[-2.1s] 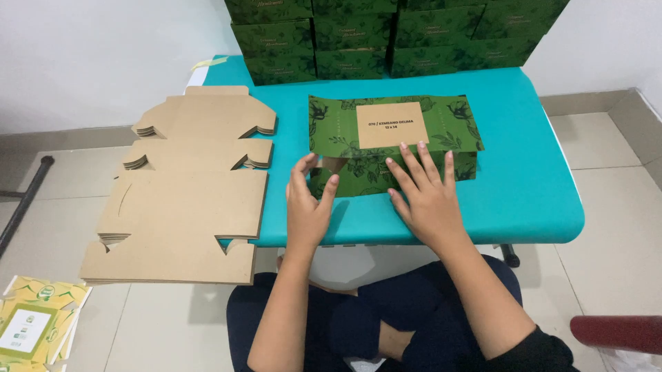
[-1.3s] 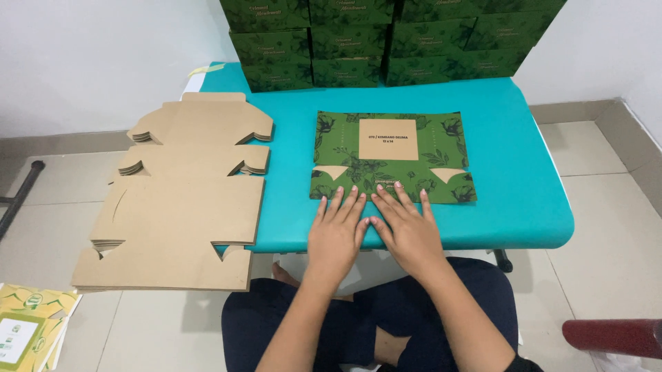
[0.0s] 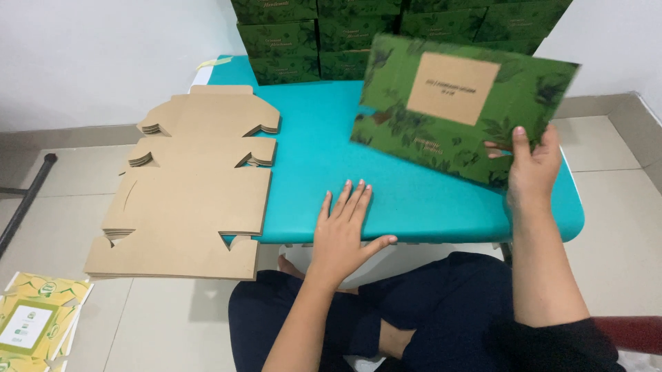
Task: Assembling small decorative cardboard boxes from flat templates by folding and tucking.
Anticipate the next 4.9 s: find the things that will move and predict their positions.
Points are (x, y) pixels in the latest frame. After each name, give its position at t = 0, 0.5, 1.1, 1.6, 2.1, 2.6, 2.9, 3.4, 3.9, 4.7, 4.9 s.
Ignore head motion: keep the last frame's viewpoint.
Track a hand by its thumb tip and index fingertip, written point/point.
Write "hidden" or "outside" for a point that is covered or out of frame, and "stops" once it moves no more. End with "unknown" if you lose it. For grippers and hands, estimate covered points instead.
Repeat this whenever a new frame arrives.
green and brown cardboard box template: (460, 109) (434, 154) (432, 155) (420, 160) (423, 163) (420, 163) (421, 162) (420, 157) (422, 158) (431, 166) (425, 158)
left hand: (399, 238)/(366, 188) (357, 213)/(342, 178) (377, 214)/(388, 188) (327, 196)/(296, 160) (358, 220)/(354, 194) (372, 228)/(353, 198) (393, 249)/(353, 198) (397, 243)/(357, 197) (386, 243)/(358, 196) (386, 243)/(358, 201) (386, 240)/(356, 201)
right hand: (518, 129)/(525, 119) (422, 205)/(404, 195) (398, 235)/(402, 205) (394, 235)/(402, 208) (390, 226)/(400, 204) (383, 239)/(398, 206) (403, 222)/(402, 202) (396, 188)/(414, 155) (370, 207)/(365, 195) (435, 238)/(433, 209) (456, 200)/(473, 169)

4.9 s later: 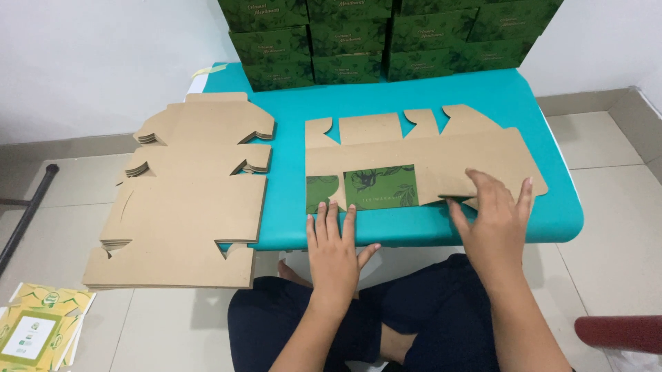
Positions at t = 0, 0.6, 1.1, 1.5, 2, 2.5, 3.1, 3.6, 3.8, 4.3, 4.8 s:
green and brown cardboard box template: (420, 162) (420, 163) (419, 163) (419, 163) (419, 164) (419, 162) (420, 160) (387, 179) (389, 182) (440, 193) (430, 194)
left hand: (383, 245)/(352, 207) (383, 245)/(353, 206) (381, 245)/(352, 204) (380, 245)/(353, 206) (378, 246)/(347, 204) (380, 246)/(347, 205) (384, 253)/(347, 204) (413, 275)/(400, 230) (418, 267)/(413, 218) (400, 258)/(409, 223) (396, 293)/(401, 282)
right hand: (453, 204)/(468, 173) (421, 211)/(421, 202) (420, 218)/(424, 197) (405, 224)/(420, 198) (433, 264)/(457, 233) (461, 215)/(484, 194) (494, 200)/(506, 187) (492, 254)/(490, 222) (499, 256)/(488, 239) (432, 292)/(431, 257) (409, 299)/(402, 260)

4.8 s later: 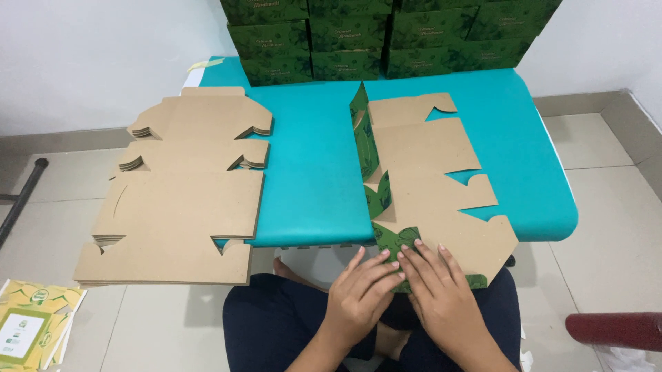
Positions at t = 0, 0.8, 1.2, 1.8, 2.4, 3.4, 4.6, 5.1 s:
green and brown cardboard box template: (429, 189) (426, 190) (431, 202) (421, 171) (425, 174) (424, 172) stops
left hand: (396, 288)/(401, 277) (383, 286)/(385, 283) (331, 254)/(335, 246) (310, 220)/(300, 189) (318, 217)/(315, 196) (322, 214)/(324, 209) stops
right hand: (409, 295)/(401, 256) (431, 291)/(428, 244) (442, 299)/(426, 274) (365, 218)/(359, 209) (350, 205)/(347, 185) (376, 220)/(373, 209) (406, 196)/(416, 179) (400, 196)/(400, 190)

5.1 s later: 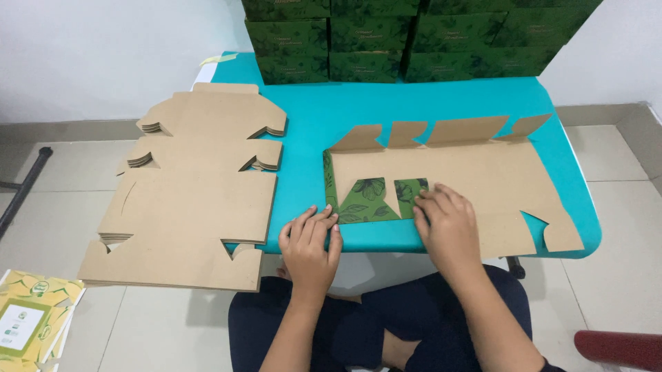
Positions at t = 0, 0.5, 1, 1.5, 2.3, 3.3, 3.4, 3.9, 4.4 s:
green and brown cardboard box template: (443, 181) (446, 181) (440, 180) (448, 179) (441, 182) (441, 179) (441, 177) (425, 182) (421, 181)
left hand: (335, 223)/(338, 217) (336, 226)/(337, 217) (406, 248)/(404, 212) (409, 255)/(404, 213) (420, 256)/(403, 215) (419, 260)/(405, 217) (419, 260)/(404, 218) (388, 254)/(361, 206) (371, 234)/(351, 206)
right hand: (414, 207)/(414, 201) (410, 232)/(416, 215) (406, 244)/(417, 216) (382, 140)/(364, 106) (467, 274)/(463, 278) (474, 224)/(472, 206) (482, 224)/(482, 206) (525, 259)/(525, 227) (521, 219)/(526, 216)

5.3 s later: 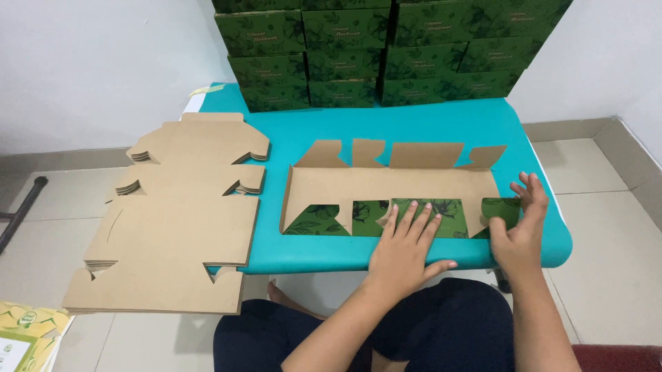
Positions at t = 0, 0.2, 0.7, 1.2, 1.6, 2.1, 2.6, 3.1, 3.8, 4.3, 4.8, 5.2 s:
green and brown cardboard box template: (398, 190) (399, 190) (390, 190) (383, 189) (382, 185) (378, 181) (377, 179) (366, 176) (369, 176) (372, 174) (381, 170) (382, 171)
left hand: (456, 263)/(435, 213) (455, 257)/(433, 208) (420, 226)/(409, 187) (451, 195)/(450, 158) (454, 173)/(429, 165) (411, 214)/(412, 207) (413, 215)/(416, 205) (337, 224)/(331, 206) (375, 202)/(375, 205) (379, 209)/(381, 209) (407, 208)/(411, 207) (402, 208)/(402, 210)
right hand: (500, 219)/(532, 174) (484, 219)/(512, 178) (505, 226)/(503, 219) (499, 225)/(494, 224) (494, 227)/(486, 233) (465, 212)/(460, 208) (436, 213)/(431, 200) (421, 212)/(421, 209) (424, 210)/(422, 207) (422, 211)/(419, 208) (421, 212)/(417, 206) (421, 215)/(418, 211)

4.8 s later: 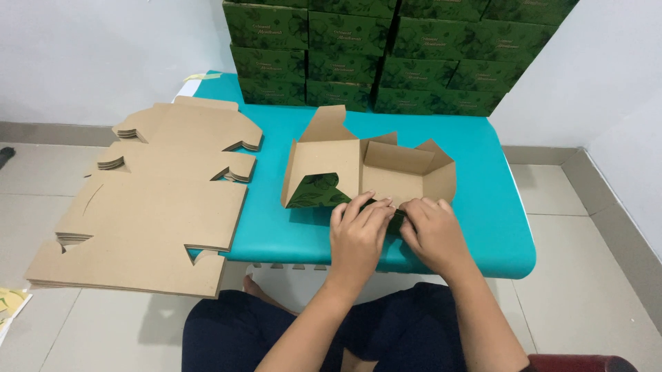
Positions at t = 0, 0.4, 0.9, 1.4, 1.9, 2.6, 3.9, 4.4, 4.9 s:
green and brown cardboard box template: (370, 174) (371, 175) (373, 174) (381, 176) (378, 178) (374, 127) (379, 132) stops
left hand: (392, 210)/(396, 209) (387, 211)/(387, 212) (391, 215)/(393, 210) (374, 209)/(378, 208) (343, 156)/(352, 150) (351, 157)/(348, 129) (348, 159)/(351, 147) (349, 151)/(342, 147) (356, 159)/(356, 146)
right hand: (404, 218)/(401, 211) (404, 220)/(401, 217) (403, 219)/(402, 219) (492, 191)/(486, 170) (414, 187)/(399, 179) (388, 136)/(384, 125) (368, 156)/(365, 146) (370, 153)/(371, 155) (366, 155)/(369, 156)

